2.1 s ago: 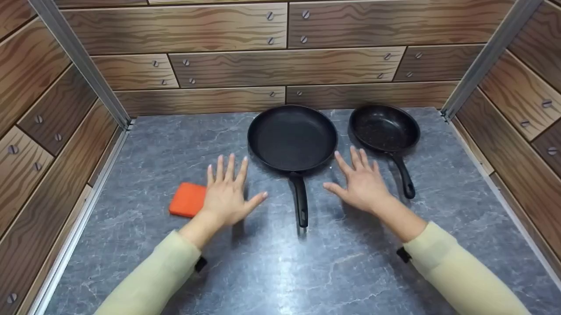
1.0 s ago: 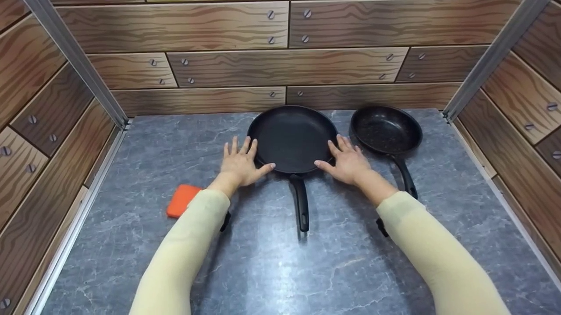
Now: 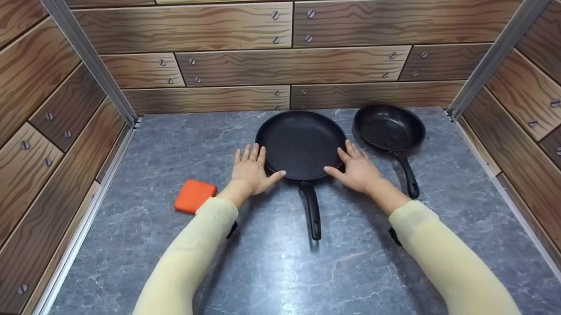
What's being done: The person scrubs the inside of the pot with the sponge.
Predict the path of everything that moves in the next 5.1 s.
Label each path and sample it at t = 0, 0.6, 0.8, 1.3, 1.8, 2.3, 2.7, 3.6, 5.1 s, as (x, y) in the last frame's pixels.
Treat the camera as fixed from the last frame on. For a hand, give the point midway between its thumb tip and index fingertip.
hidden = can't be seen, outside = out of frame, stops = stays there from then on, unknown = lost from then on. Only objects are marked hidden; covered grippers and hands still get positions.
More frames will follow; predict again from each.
large black frying pan: (301, 146) (306, 154) (307, 156) (309, 160) (310, 162) (311, 164) (314, 168) stops

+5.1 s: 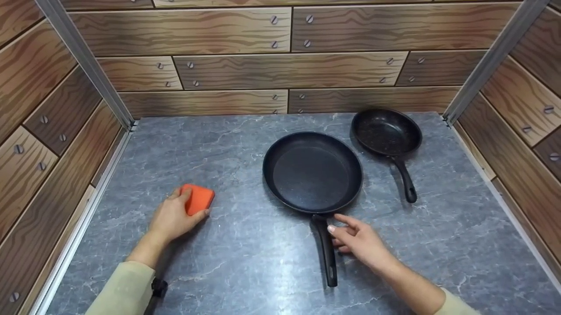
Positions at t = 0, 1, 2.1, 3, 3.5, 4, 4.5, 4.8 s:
orange sponge: (194, 200) (194, 200) (240, 174) (278, 172) (281, 188) stops
left hand: (209, 201) (210, 201) (251, 178) (289, 179) (292, 194) stops
right hand: (339, 224) (329, 224) stops

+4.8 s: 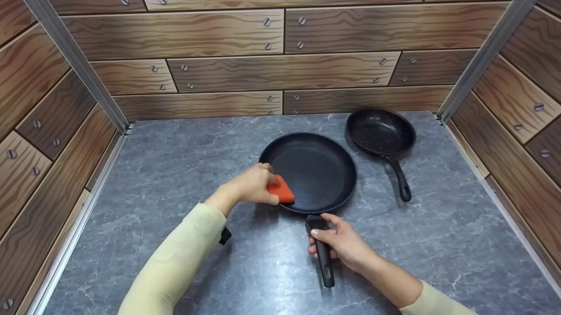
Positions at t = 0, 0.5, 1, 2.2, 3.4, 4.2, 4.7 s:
orange sponge: (277, 189) (284, 195) (296, 200) (327, 204) (343, 187) (344, 170) (343, 169)
left hand: (287, 196) (293, 200) (304, 205) (331, 206) (348, 191) (352, 177) (351, 178)

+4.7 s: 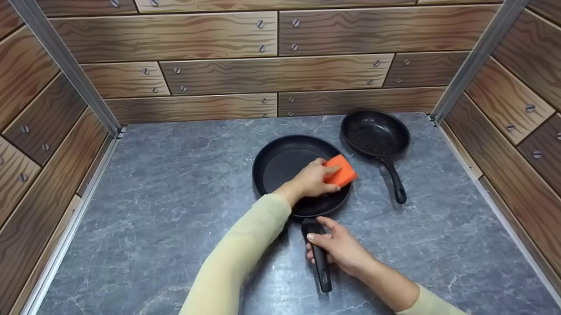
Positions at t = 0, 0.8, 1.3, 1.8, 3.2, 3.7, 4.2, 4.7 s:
orange sponge: (338, 171) (334, 166) (329, 160) (318, 152) (288, 146) (279, 147) (272, 149) (268, 152)
left hand: (347, 180) (343, 178) (337, 171) (328, 162) (301, 149) (292, 149) (286, 152) (280, 155)

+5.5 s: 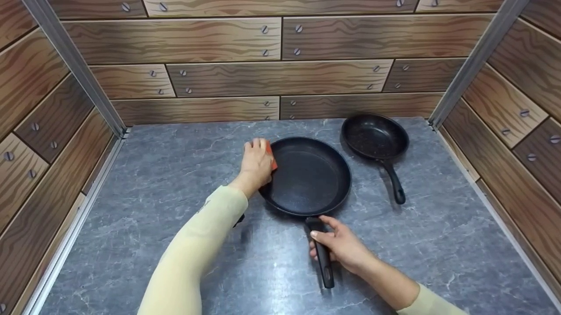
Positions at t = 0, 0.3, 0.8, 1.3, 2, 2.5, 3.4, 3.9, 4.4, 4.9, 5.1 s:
orange sponge: (265, 157) (263, 159) (262, 161) (261, 165) (262, 174) (263, 180) (268, 187) (271, 193) (275, 198) (281, 202) (284, 204)
left hand: (276, 171) (274, 172) (275, 172) (272, 177) (271, 186) (273, 191) (278, 198) (282, 202) (284, 205) (292, 207) (296, 207)

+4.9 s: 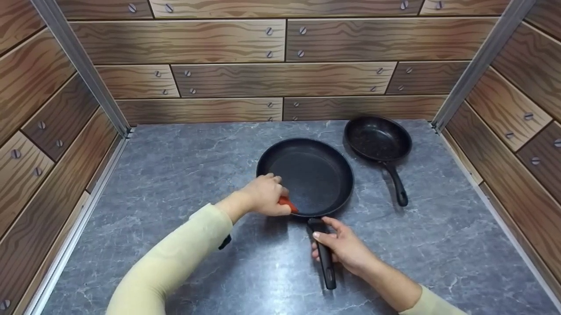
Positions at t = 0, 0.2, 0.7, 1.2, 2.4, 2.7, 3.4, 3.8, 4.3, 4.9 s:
orange sponge: (283, 203) (286, 205) (294, 207) (303, 207) (314, 205) (315, 203) (321, 200) (322, 197) (325, 195) (324, 191)
left hand: (294, 207) (298, 208) (305, 209) (314, 210) (325, 210) (326, 210) (332, 207) (333, 205) (335, 203) (337, 200)

